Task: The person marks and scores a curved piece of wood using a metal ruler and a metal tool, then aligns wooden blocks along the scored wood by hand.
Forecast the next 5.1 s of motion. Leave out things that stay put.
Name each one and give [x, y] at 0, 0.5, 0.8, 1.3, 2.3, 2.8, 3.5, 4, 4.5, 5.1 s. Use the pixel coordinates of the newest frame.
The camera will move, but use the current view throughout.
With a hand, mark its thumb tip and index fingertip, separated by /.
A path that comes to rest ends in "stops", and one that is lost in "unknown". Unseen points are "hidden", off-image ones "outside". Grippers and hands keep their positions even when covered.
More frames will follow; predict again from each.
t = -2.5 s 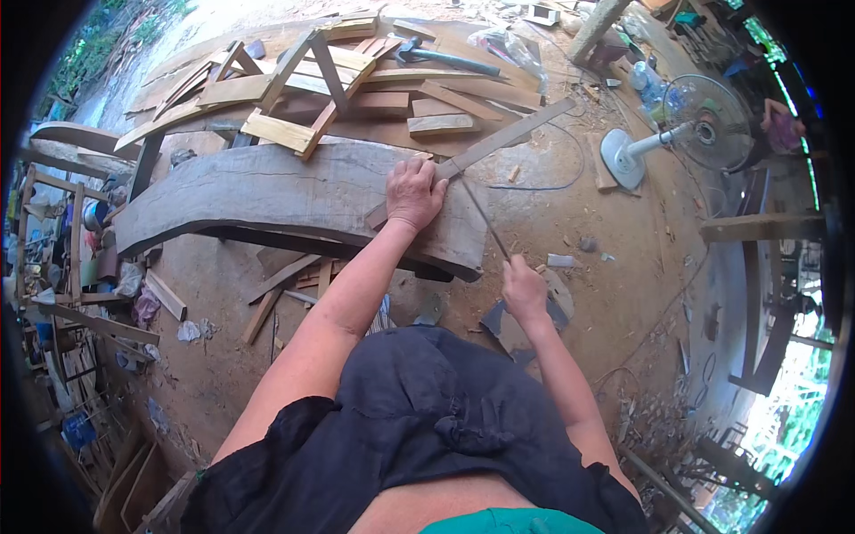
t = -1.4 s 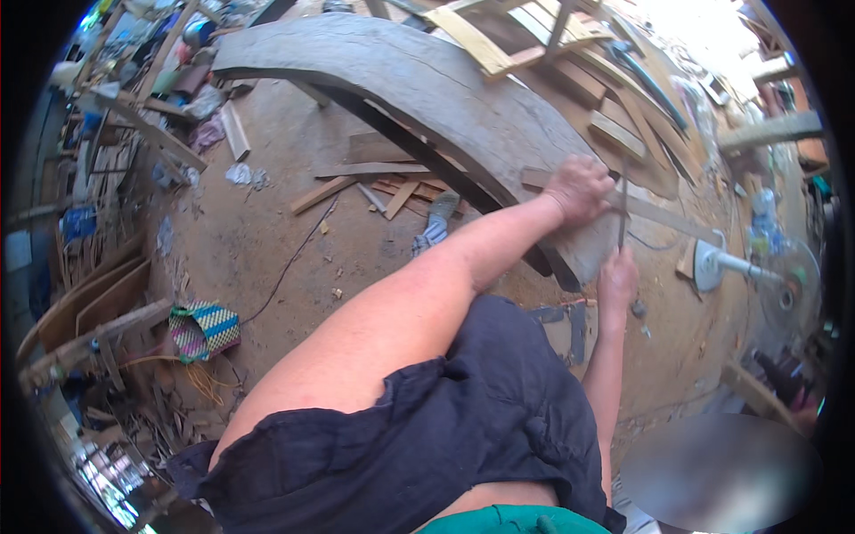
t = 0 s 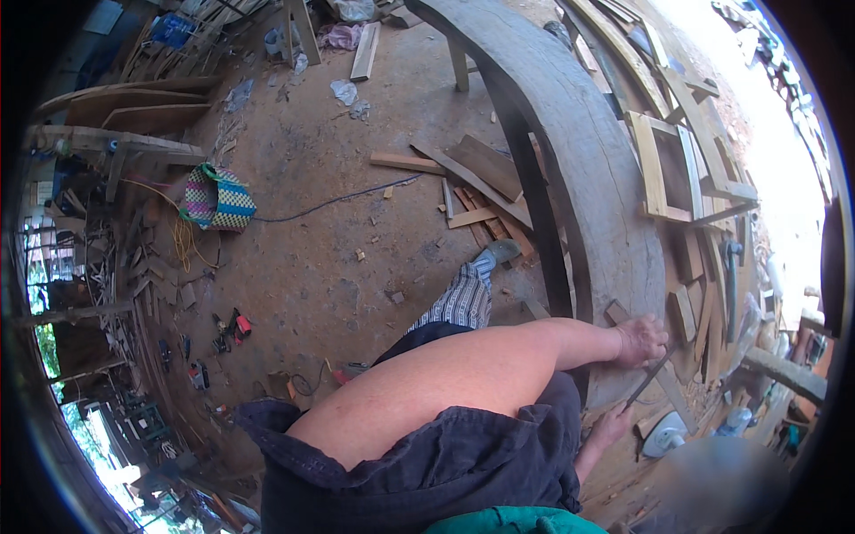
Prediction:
long thin wooden strip: [659, 368] [664, 368] [660, 366] hidden hidden hidden hidden outside stops
saw blade with red grip: [639, 391] [637, 390] [632, 405] [698, 320] [692, 300] [693, 286] [690, 303] hidden hidden hidden
left hand: [642, 364]/[652, 354] [647, 360]/[657, 349] [643, 365]/[653, 353] [630, 339]/[635, 332] [634, 326]/[642, 308] [615, 304]/[616, 301] [611, 450]/[605, 422] unknown
right hand: [625, 400]/[619, 409] [625, 395]/[622, 399] [605, 401]/[608, 403] [625, 331]/[626, 332] [649, 332]/[645, 330] [655, 322]/[649, 319] [655, 330]/[653, 325] [662, 343]/[653, 344] [651, 340]/[650, 341] [665, 333]/[655, 334]

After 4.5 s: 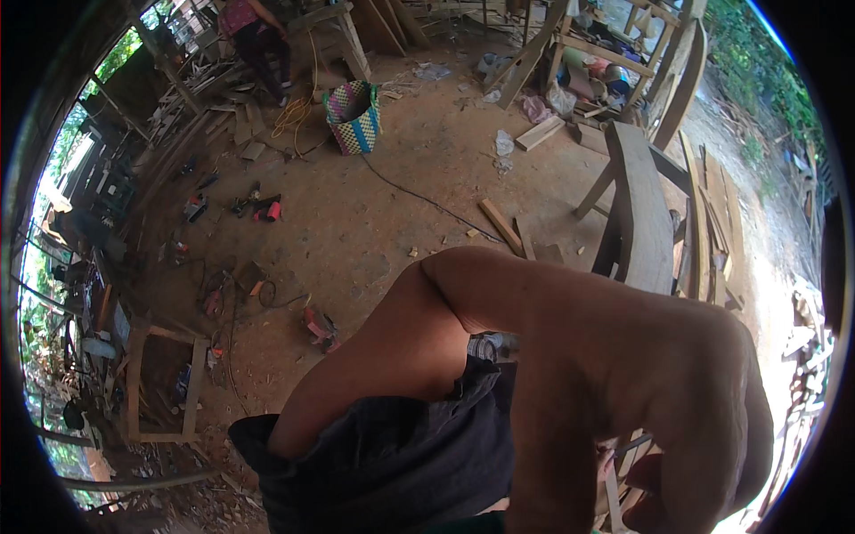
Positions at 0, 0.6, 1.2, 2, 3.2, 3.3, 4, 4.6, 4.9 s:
long thin wooden strip: [612, 494] [612, 494] [612, 494] [612, 494] [618, 459] stops
saw blade with red grip: hidden hidden [628, 446] hidden [607, 471] [605, 475] [592, 463] [591, 458] [594, 454]
left hand: outside [742, 252]/[757, 252] [595, 481]/[591, 456] [627, 432]/[635, 435] [593, 438]/[606, 433] stops
right hand: [600, 447]/[597, 450] [614, 446]/[606, 443] [612, 451]/[605, 448] [613, 445]/[607, 443] [602, 472]/[594, 465] [599, 476]/[592, 470] [576, 472]/[572, 475] [573, 465]/[571, 469] [575, 463]/[573, 467]

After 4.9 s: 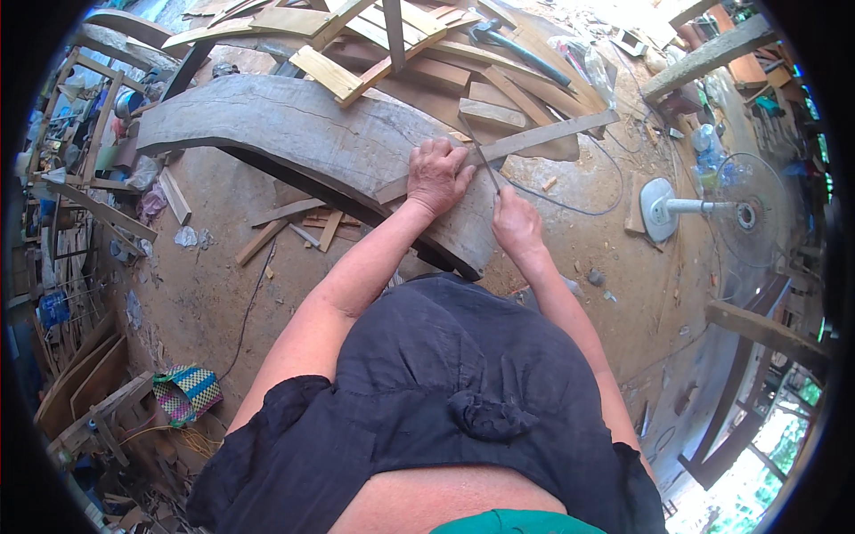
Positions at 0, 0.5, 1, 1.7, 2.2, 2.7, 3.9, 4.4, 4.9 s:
long thin wooden strip: [497, 151] [498, 152] [496, 152] [496, 149] [502, 147] hidden [503, 157] [509, 159] [512, 160]
saw blade with red grip: [489, 171] [501, 180] [504, 183] [505, 206] [495, 182] [494, 177] [512, 211] [508, 200] [505, 188]
right hand: [498, 199]/[504, 198] [507, 204]/[514, 206] [509, 206]/[516, 207] [515, 229]/[516, 225] [505, 207]/[504, 203] [504, 203]/[505, 201] [522, 236]/[521, 234] [511, 217]/[514, 219] [509, 207]/[511, 207]

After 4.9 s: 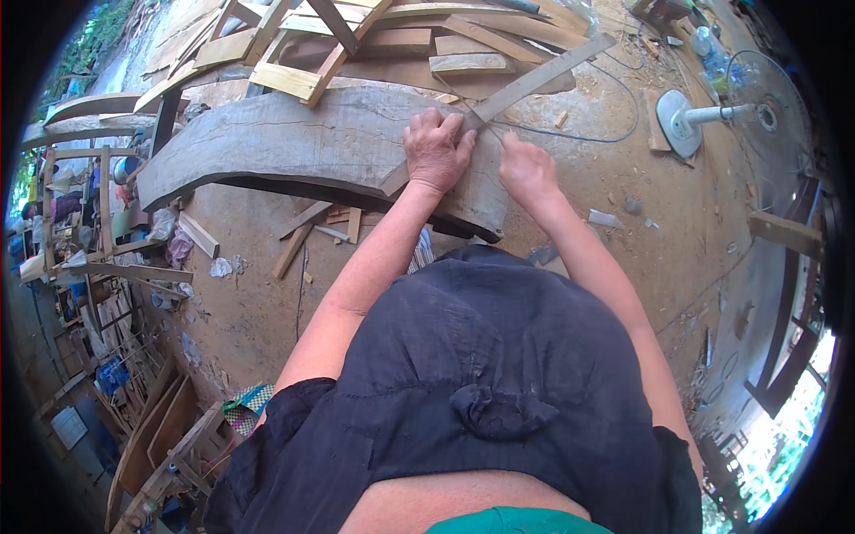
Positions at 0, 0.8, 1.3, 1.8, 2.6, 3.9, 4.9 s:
long thin wooden strip: [493, 105] [473, 91] [486, 103] [482, 102] [491, 113] [490, 103] [488, 98]
saw blade with red grip: [498, 136] [510, 152] [509, 156] [528, 162] [545, 146] [492, 135] [509, 160]
right hand: [508, 155]/[511, 154] [532, 181]/[531, 179] [524, 175]/[522, 173] [541, 189]/[546, 190] [557, 178]/[557, 182] [507, 160]/[514, 159] [524, 180]/[528, 183]

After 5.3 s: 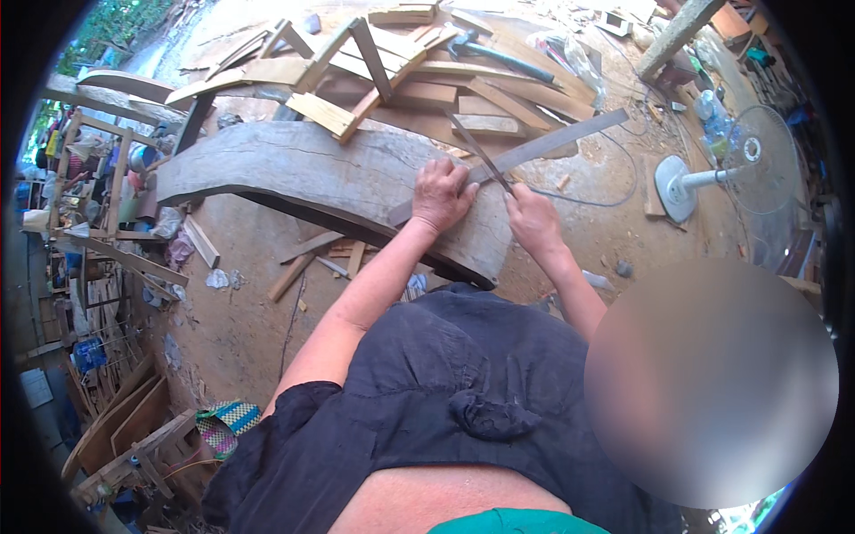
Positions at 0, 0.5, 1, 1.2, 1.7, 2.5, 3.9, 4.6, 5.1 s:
long thin wooden strip: [508, 160] [498, 179] [494, 180] [499, 178] [492, 184] [492, 182] [506, 191] stops
saw blade with red grip: [500, 178] [491, 190] [454, 182] [425, 178] [443, 188] stops
flat light-brown wooden board: [526, 56] [526, 56] [526, 56] [526, 56] [526, 56] [526, 56] [526, 56] [526, 38] [531, 42]
left hand: [473, 188]/[465, 174] [450, 199]/[439, 185] [451, 205]/[452, 168] [452, 204]/[459, 167] [459, 201]/[460, 172] [460, 206]/[464, 174] [443, 218]/[449, 183] stops
right hand: [509, 196]/[517, 201] [502, 211]/[506, 210] [470, 203]/[472, 190] [455, 202]/[460, 189] [572, 321]/[538, 278] [766, 344]/[718, 369] [542, 85]/[548, 63] [541, 70]/[546, 43] [528, 67]/[529, 56]

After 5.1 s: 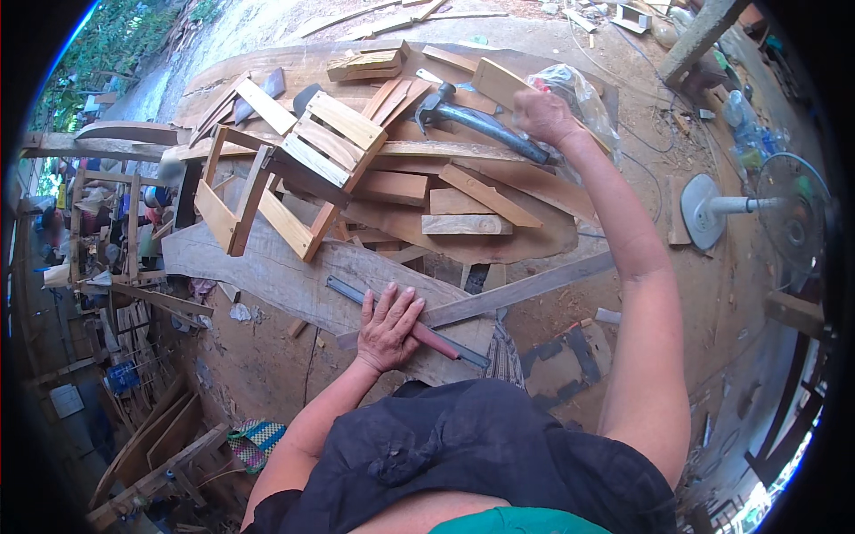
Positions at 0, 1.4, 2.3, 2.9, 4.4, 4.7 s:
long thin wooden strip: [492, 300] [488, 300] [492, 297] [477, 304] [456, 318] [450, 321]
flat light-brown wooden board: [521, 96] [519, 86] [541, 115] stops
long dark blade with reddish handle: [454, 91] [454, 91] [509, 101] [566, 117] [366, 289] [361, 285]
left hand: [417, 332]/[420, 300] [422, 331]/[424, 299] [420, 327]/[423, 297] [424, 333]/[429, 300] [431, 334]/[418, 309] [427, 334]/[421, 319]
right hand: [521, 126]/[522, 109] [531, 135]/[531, 129] [550, 105]/[546, 100] [648, 124]/[648, 120] [442, 331]/[446, 323] [439, 329]/[442, 319]

